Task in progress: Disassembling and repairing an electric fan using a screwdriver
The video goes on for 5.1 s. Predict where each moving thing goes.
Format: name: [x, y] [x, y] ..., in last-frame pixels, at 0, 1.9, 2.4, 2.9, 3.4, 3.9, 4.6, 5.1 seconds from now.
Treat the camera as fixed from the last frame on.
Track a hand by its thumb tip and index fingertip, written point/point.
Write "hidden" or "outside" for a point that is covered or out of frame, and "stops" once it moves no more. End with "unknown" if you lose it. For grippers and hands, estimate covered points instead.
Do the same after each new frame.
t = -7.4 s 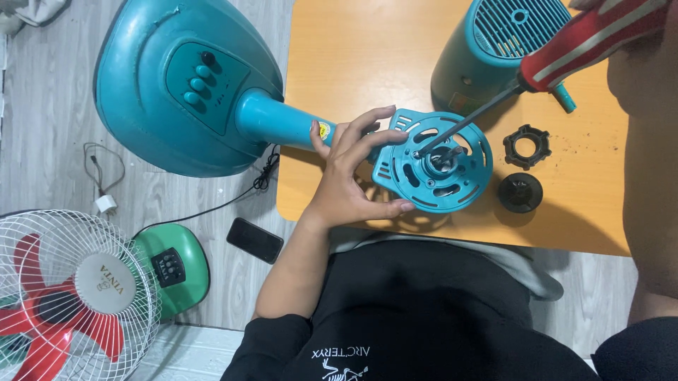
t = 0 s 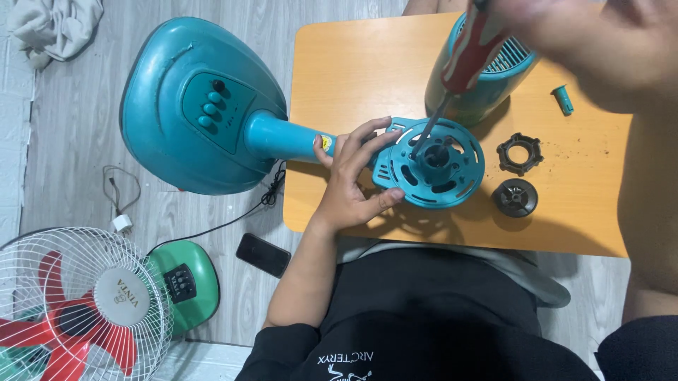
screwdriver with red stars-and-stripes handle: [458, 80] [649, 202] [629, 194] [676, 219] [584, 158] [536, 128] [546, 129] [543, 135]
small metal screw: hidden hidden hidden [505, 199] [401, 180] [381, 173] [385, 168] [385, 168]
left hand: [410, 199]/[401, 139] [403, 192]/[396, 142] [393, 195]/[396, 174] [399, 194]/[401, 172] [395, 209]/[393, 173] [393, 187]/[388, 166] [383, 174]/[377, 166] [385, 177]/[379, 170]
right hand: [501, 37]/[498, 36] outside outside outside outside/[662, 122] outside/[638, 61] outside/[650, 67] outside/[647, 79]

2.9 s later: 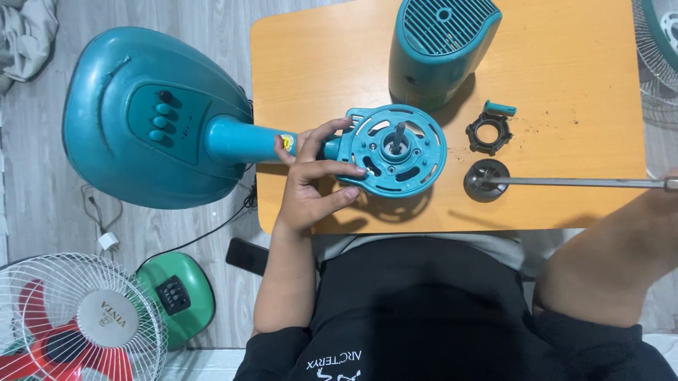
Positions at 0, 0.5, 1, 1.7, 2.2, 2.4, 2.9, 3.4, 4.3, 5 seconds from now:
screwdriver with red stars-and-stripes handle: [651, 184] [546, 136] [492, 111] [504, 110] [500, 118] [506, 124] [503, 138] [502, 152] [558, 92] [456, 109]
small metal screw: [484, 180] [370, 175] [343, 172] [348, 166] [348, 167] [350, 168] [350, 168] [352, 167] [401, 166] [392, 168]
left hand: [366, 191]/[365, 169] [364, 206]/[359, 170] [360, 184]/[352, 164] [349, 171]/[342, 164] [352, 175]/[345, 168] [353, 176]/[346, 170] [354, 177]/[345, 171] [355, 178]/[347, 170] [384, 195]/[369, 142] [383, 195]/[367, 138]
right hand: outside/[673, 143] outside/[619, 92] [634, 84]/[585, 31] [644, 86]/[600, 37] [643, 91]/[597, 50] [648, 109]/[607, 52] [653, 148]/[598, 79] [626, 166]/[623, 116] [580, 59]/[580, 60] [518, 108]/[484, 37]

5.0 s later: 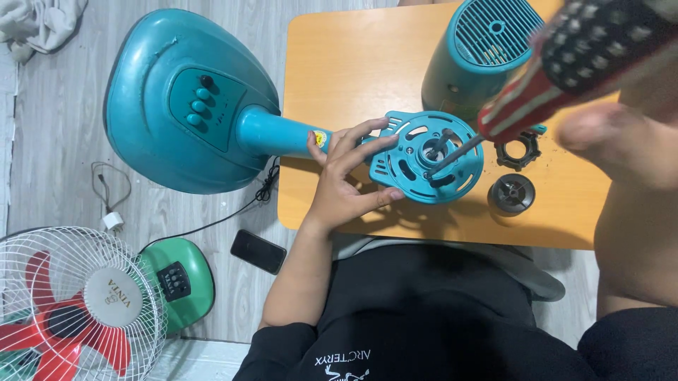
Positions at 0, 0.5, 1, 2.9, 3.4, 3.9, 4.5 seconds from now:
screwdriver with red stars-and-stripes handle: [500, 122] [486, 105] [499, 109] hidden hidden [513, 114] [502, 115]
right hand: [568, 126]/[538, 52] [648, 67]/[642, 77] [577, 83]/[559, 98] unknown

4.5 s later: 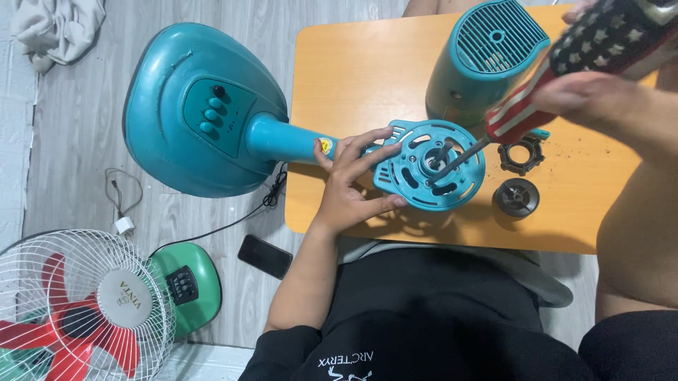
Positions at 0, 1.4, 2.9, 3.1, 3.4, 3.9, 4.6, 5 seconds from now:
screwdriver with red stars-and-stripes handle: [505, 125] [497, 116] hidden [500, 121] [494, 124] [492, 130] [495, 140] [511, 123]
right hand: [570, 110]/[570, 56] [625, 85]/[590, 68] unknown

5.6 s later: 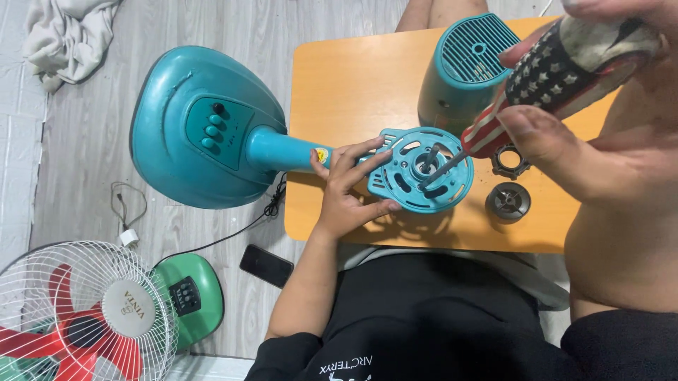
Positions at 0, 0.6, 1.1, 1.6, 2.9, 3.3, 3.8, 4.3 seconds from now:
screwdriver with red stars-and-stripes handle: [485, 135] [486, 134] [580, 170] [628, 188] [644, 177] [549, 139] [533, 132] [625, 184]
small metal screw: hidden hidden hidden hidden [436, 195] [396, 178] [389, 178] [380, 173]
left hand: [405, 210]/[394, 157] [405, 212]/[394, 159] [410, 211]/[396, 150] [402, 211]/[391, 160] [385, 211]/[386, 177] [403, 205]/[395, 172] [394, 191]/[388, 177] [384, 179]/[385, 168]
right hand: [506, 107]/[578, 6] [527, 95]/[566, 42] unknown

